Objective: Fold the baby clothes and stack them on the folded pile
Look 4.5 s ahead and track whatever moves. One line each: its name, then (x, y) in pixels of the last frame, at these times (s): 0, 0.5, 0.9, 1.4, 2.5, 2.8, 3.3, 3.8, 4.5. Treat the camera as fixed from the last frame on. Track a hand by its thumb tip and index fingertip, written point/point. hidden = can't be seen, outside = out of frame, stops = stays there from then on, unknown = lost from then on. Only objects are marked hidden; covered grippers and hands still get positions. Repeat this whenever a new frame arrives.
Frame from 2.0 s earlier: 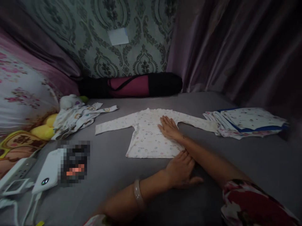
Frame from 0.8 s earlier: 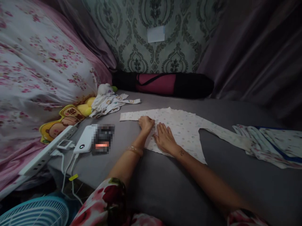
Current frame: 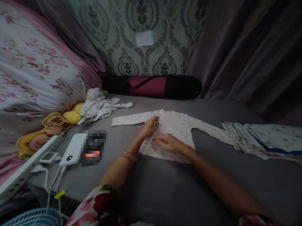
left hand: (157, 123)/(160, 118) (162, 127)/(161, 120) (155, 139)/(156, 129) (145, 152)/(147, 138) (159, 133)/(157, 134) (164, 118)/(165, 114) (166, 118)/(164, 113) (165, 117)/(163, 112) (163, 145)/(161, 134)
right hand: (157, 140)/(152, 139) (172, 130)/(172, 122) (174, 146)/(172, 135) (182, 175)/(174, 158) (167, 143)/(163, 144) (169, 119)/(172, 114) (168, 119)/(170, 113) (169, 123)/(172, 115) (174, 154)/(173, 142)

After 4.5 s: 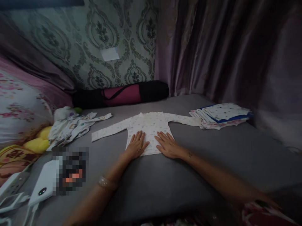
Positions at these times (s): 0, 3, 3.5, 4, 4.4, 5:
left hand: (148, 143)/(145, 134) (168, 123)/(165, 115) (164, 122)/(164, 116) unknown
right hand: (157, 147)/(155, 137) (174, 96)/(174, 95) (162, 99)/(162, 100) (146, 110)/(147, 112) (162, 108)/(159, 110) (153, 116)/(159, 113)

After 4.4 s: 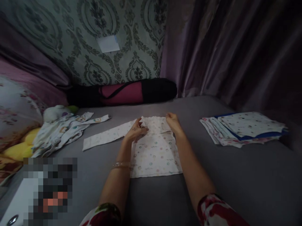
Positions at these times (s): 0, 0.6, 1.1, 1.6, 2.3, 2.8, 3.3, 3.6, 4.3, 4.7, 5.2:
white patterned long-sleeved baby shirt: (155, 145) (151, 145) (151, 145) (153, 145) (152, 145) (151, 144) (148, 146) stops
left hand: (148, 129)/(142, 119) (142, 122)/(142, 118) (140, 122)/(141, 121) (138, 123)/(137, 121) (143, 127)/(146, 124) (141, 129)/(142, 125) (133, 139)/(137, 133) (132, 145)/(134, 138) (132, 146)/(135, 142) stops
right hand: (167, 114)/(163, 116) (155, 122)/(162, 118) (161, 122)/(166, 119) (159, 122)/(165, 117) (157, 123)/(162, 118) (154, 124)/(157, 118) (151, 122)/(155, 116) (149, 122)/(153, 115) (132, 125)/(137, 118) (141, 121)/(144, 116) (160, 123)/(162, 117)

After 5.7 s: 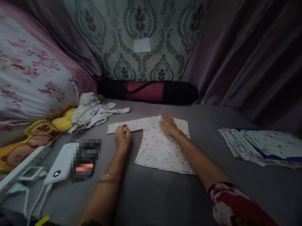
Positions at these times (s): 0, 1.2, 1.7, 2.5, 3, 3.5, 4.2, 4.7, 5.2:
left hand: (127, 128)/(128, 125) (126, 104)/(126, 104) (164, 111)/(161, 111) (149, 131)/(152, 124) (153, 130)/(153, 124) (150, 129)/(153, 125) (149, 130)/(151, 125) (146, 129)/(148, 125) (141, 124)/(141, 122)
right hand: (160, 122)/(162, 116) (148, 120)/(148, 116) (180, 117)/(167, 119) (180, 125)/(180, 116) (170, 124)/(172, 120) (168, 123)/(170, 118) (155, 121)/(157, 116) (149, 122)/(152, 116) (143, 123)/(146, 117)

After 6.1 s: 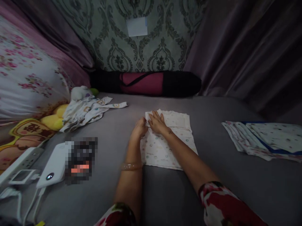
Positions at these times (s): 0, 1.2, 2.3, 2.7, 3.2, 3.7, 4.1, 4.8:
left hand: (146, 127)/(148, 122) (166, 119)/(161, 113) (142, 143)/(136, 146) (143, 155)/(138, 157) (143, 159)/(144, 156) (141, 156)/(144, 152) (136, 162)/(144, 157) (143, 140)/(144, 142)
right hand: (150, 120)/(149, 114) (168, 118)/(172, 112) (198, 147)/(196, 142) (196, 160)/(196, 152) (196, 159)/(199, 164) (201, 168)/(195, 156) (210, 171)/(198, 162) (207, 148)/(203, 146)

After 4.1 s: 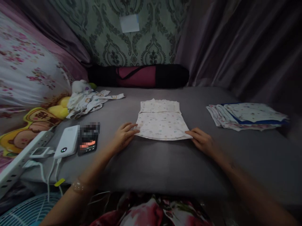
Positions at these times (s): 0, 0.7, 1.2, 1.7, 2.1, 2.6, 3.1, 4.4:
left hand: (134, 135)/(140, 132) (139, 118)/(140, 121) (142, 107)/(143, 108) (143, 107)/(143, 107) (142, 108)/(141, 107) (141, 111)/(138, 109) (141, 118)/(141, 113) (159, 114)/(157, 109)
right hand: (192, 138)/(184, 133) (189, 120)/(188, 121) (181, 108)/(181, 108) (179, 109)/(181, 110) (180, 110)/(182, 110) (181, 113)/(184, 112) (182, 117)/(183, 119) (160, 114)/(159, 109)

